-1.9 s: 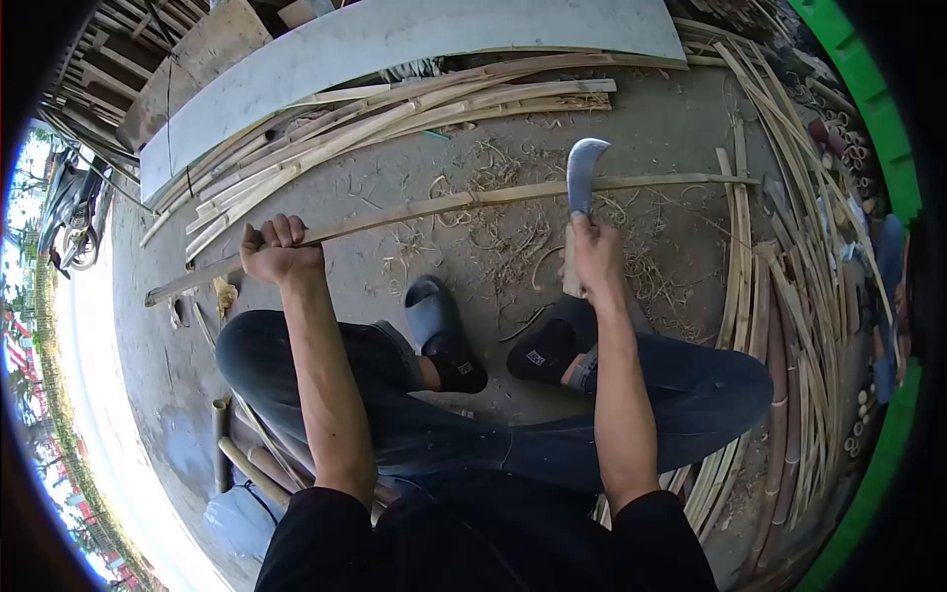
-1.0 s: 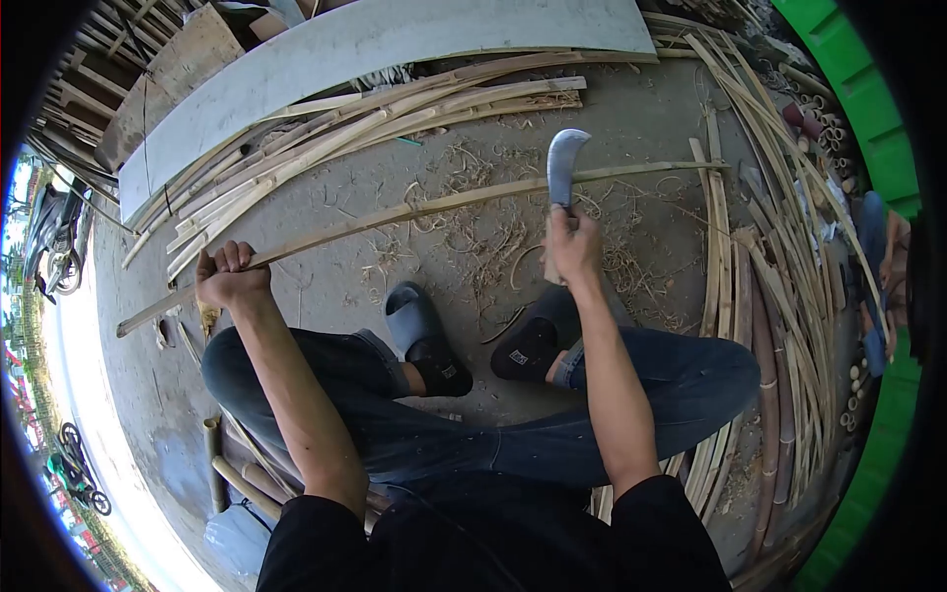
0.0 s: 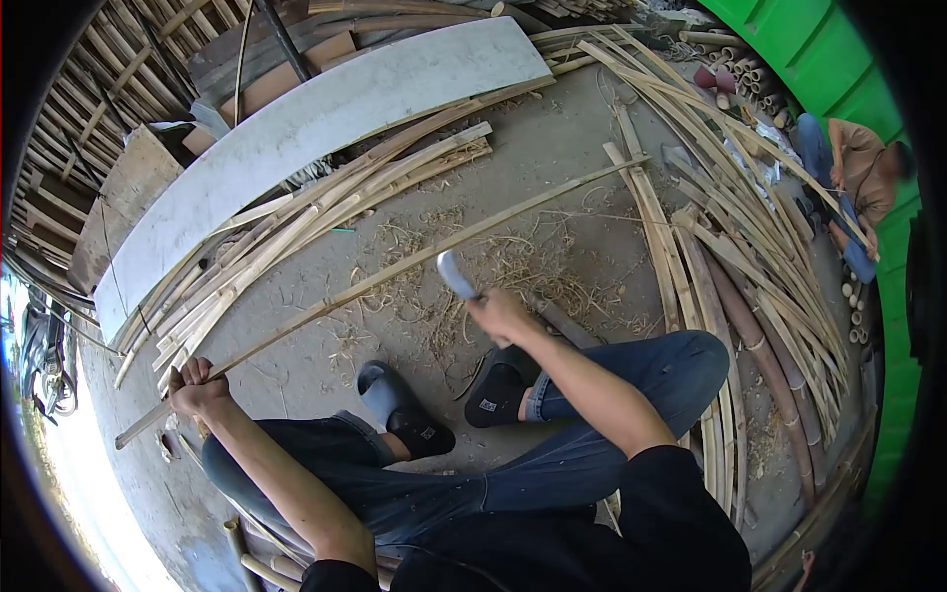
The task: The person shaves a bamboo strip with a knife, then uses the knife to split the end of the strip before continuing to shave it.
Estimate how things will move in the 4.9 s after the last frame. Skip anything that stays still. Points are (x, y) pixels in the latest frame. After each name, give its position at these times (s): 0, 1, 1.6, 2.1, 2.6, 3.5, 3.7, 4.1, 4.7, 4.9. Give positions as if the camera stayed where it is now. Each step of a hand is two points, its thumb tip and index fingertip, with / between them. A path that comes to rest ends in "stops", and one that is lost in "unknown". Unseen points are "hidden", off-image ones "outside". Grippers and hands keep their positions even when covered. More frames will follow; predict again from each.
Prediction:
long bamboo strip: (388, 274) (388, 294) (387, 292) (388, 294) (392, 289) (330, 303) (315, 310) (277, 311) (243, 325) (254, 315)
curved knife with wooden handle: (471, 293) (601, 215) (581, 227) (567, 227) (506, 257) (384, 332) (387, 311) (368, 298) (412, 267) (510, 226)
left hand: (169, 370)/(181, 383) (145, 406)/(152, 424) (146, 400)/(153, 421) (152, 397)/(158, 417) (167, 384)/(174, 397) (178, 425)/(197, 392) (189, 415)/(209, 379) (187, 395)/(211, 354) (182, 383)/(207, 345) (181, 372)/(208, 345)
right hand: (467, 304)/(479, 307) (587, 231)/(598, 230) (571, 247)/(578, 247) (556, 246)/(564, 244) (502, 281)/(509, 277) (386, 346)/(397, 339) (379, 338)/(392, 333) (360, 325)/(372, 324) (382, 256)/(396, 230) (490, 186)/(490, 187)

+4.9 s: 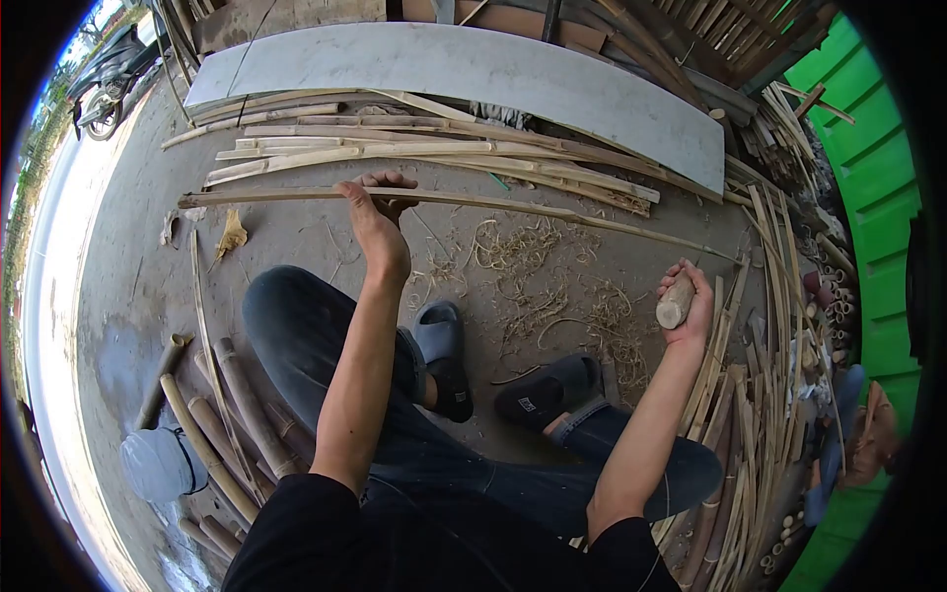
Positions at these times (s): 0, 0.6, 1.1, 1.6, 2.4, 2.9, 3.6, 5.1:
long bamboo strip: (466, 200) (509, 214) (535, 238) (516, 242) (519, 254) (523, 255) (530, 254) (505, 251)
curved knife with wooden handle: (679, 296) (749, 325) (610, 287) (589, 286) (585, 306) (583, 304) (583, 310) (624, 325)
left hand: (338, 185)/(380, 184) (343, 190)/(372, 195) (344, 198)/(369, 232) (367, 202)/(383, 235) (386, 211)/(404, 239) (394, 211)/(410, 239) (382, 204)/(403, 239) (357, 201)/(397, 235)
right hand: (690, 262)/(685, 260) (730, 342)/(752, 323) (592, 288)/(589, 304) (580, 287)/(579, 299) (570, 307)/(573, 314) (572, 304)/(576, 312) (575, 308)/(576, 317) (616, 327)/(614, 334)

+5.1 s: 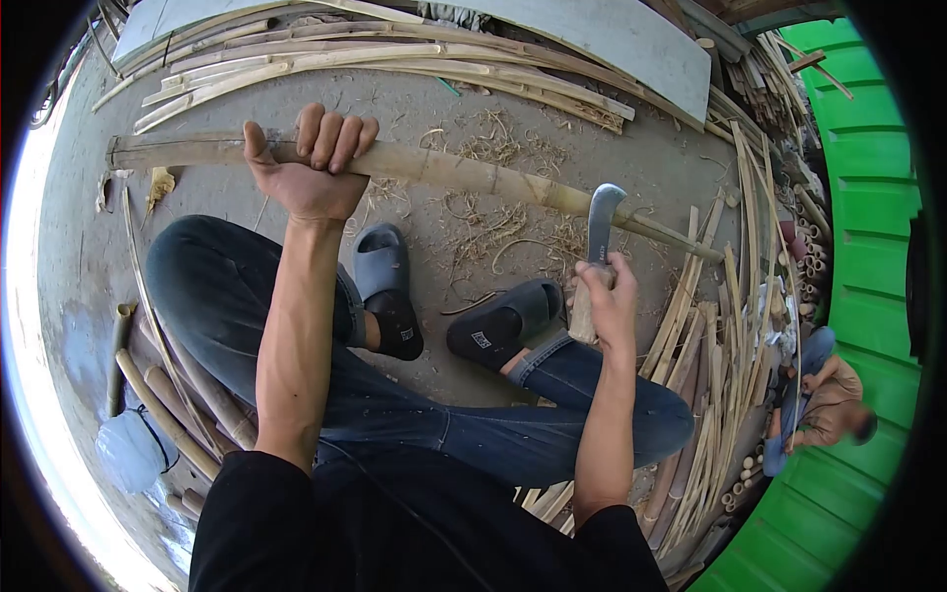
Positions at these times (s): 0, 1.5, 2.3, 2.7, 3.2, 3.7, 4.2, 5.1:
long bamboo strip: (444, 169) (452, 173) (461, 179) (459, 174) (461, 171) (457, 177) (465, 181) (477, 186)
curved knife with wooden handle: (596, 259) (527, 261) (520, 241) (585, 254) (575, 254) (567, 241) (582, 242) (533, 243)
left hand: (242, 124)/(299, 158) (255, 124)/(304, 155) (268, 127)/(306, 160) (246, 123)/(294, 160) (238, 146)/(293, 131) (250, 125)/(292, 136) (268, 130)/(305, 145) (280, 133)/(313, 148)
right hand: (587, 262)/(584, 268) (513, 274)/(526, 281) (487, 248)/(506, 251) (574, 255)/(569, 264) (572, 256)/(563, 270) (552, 240)/(558, 256) (557, 244)/(562, 255) (520, 249)/(532, 255)

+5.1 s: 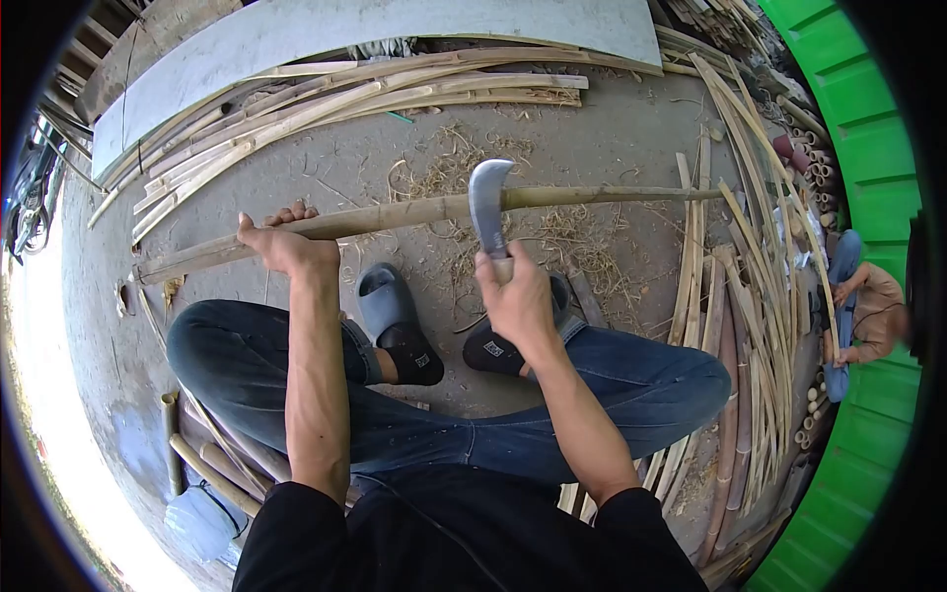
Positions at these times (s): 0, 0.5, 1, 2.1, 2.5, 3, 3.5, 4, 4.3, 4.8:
curved knife with wooden handle: (496, 246) (503, 257) (492, 262) (548, 231) (657, 222) (642, 226) (569, 226) stops
left hand: (242, 219)/(273, 223) (240, 223)/(271, 226) (242, 225)/(275, 229) (222, 233)/(268, 235) (222, 217)/(267, 228) (229, 217)/(249, 224) (259, 213)/(287, 235) (253, 222)/(282, 241) (266, 216)/(298, 233) (248, 225)/(279, 243)
right hand: (482, 256)/(500, 258) (490, 268)/(507, 268) (484, 277)/(499, 273) (536, 244)/(550, 250) (646, 219)/(655, 227) (635, 224)/(640, 232) (554, 231)/(562, 242) (552, 218)/(557, 229) stops

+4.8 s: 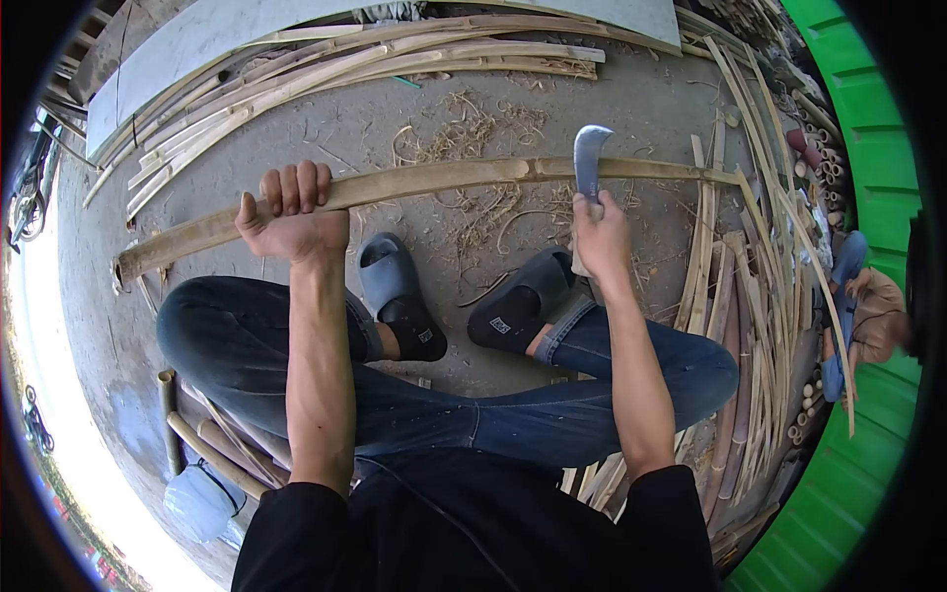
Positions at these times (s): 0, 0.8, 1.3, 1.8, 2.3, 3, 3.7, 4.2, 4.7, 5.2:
long bamboo strip: (423, 178) (418, 163) (438, 170) (453, 176) (453, 181) (457, 176) (463, 173) (457, 176) (454, 175) (454, 163)
curved knife with wooden handle: (587, 197) (643, 213) (610, 203) (560, 230) (590, 222) (596, 208) (624, 243) (527, 224) (393, 249) (641, 231)
left hand: (241, 194)/(275, 214) (177, 215)/(185, 181) (129, 244)/(153, 225) (167, 241)/(197, 221) (159, 246)/(185, 229) (163, 251)/(197, 224) (176, 240)/(209, 215) (174, 249)/(209, 217) (175, 247)/(208, 214) (173, 236)/(208, 202)
right hand: (572, 198)/(579, 211) (635, 209)/(633, 218) (600, 199)/(598, 210) (567, 229)/(572, 237) (582, 227)/(592, 226) (586, 207)/(582, 214) (599, 262)/(616, 236) (520, 226)/(518, 231) (385, 262)/(388, 267) (620, 235)/(626, 229)

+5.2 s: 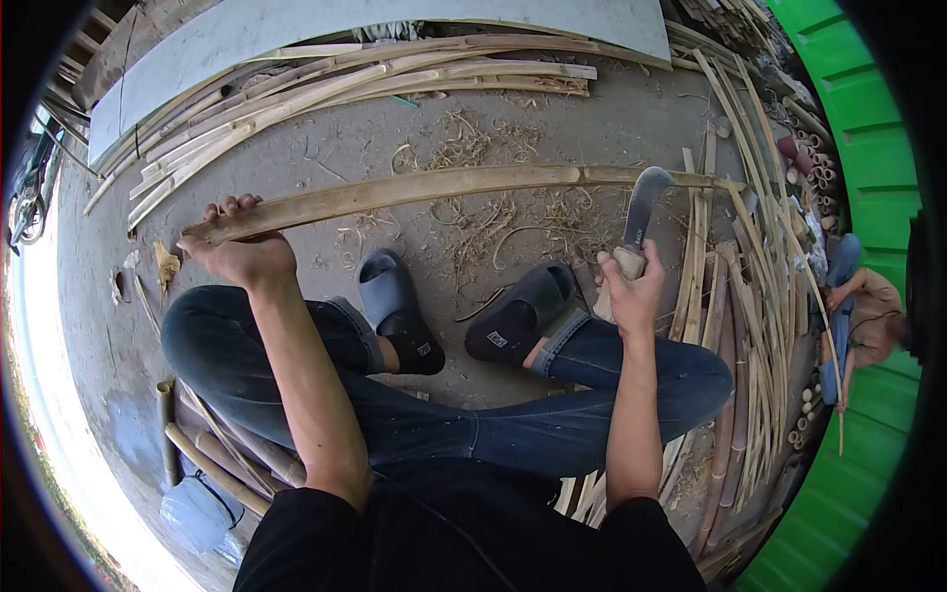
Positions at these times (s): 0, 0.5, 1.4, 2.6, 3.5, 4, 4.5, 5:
long bamboo strip: (451, 181) (470, 188) (436, 198) (457, 198) (464, 195) (450, 187) stops
curved knife with wooden handle: (632, 243) (638, 215) (603, 204) (589, 202) (516, 243) (387, 263) (601, 238) (557, 226)
left hand: (180, 246)/(215, 214) (178, 259)/(216, 229) (165, 266)/(205, 237) (182, 256)/(222, 235) (180, 271)/(221, 241) (177, 260)/(215, 198) (179, 259)/(216, 197) (169, 275)/(204, 220)
right hand: (611, 247)/(617, 242) (624, 226)/(634, 228) (587, 224)/(596, 223) (565, 224)/(575, 218) (507, 268)/(519, 262) (390, 288)/(401, 262) (584, 247)/(602, 239) (540, 237)/(556, 234)

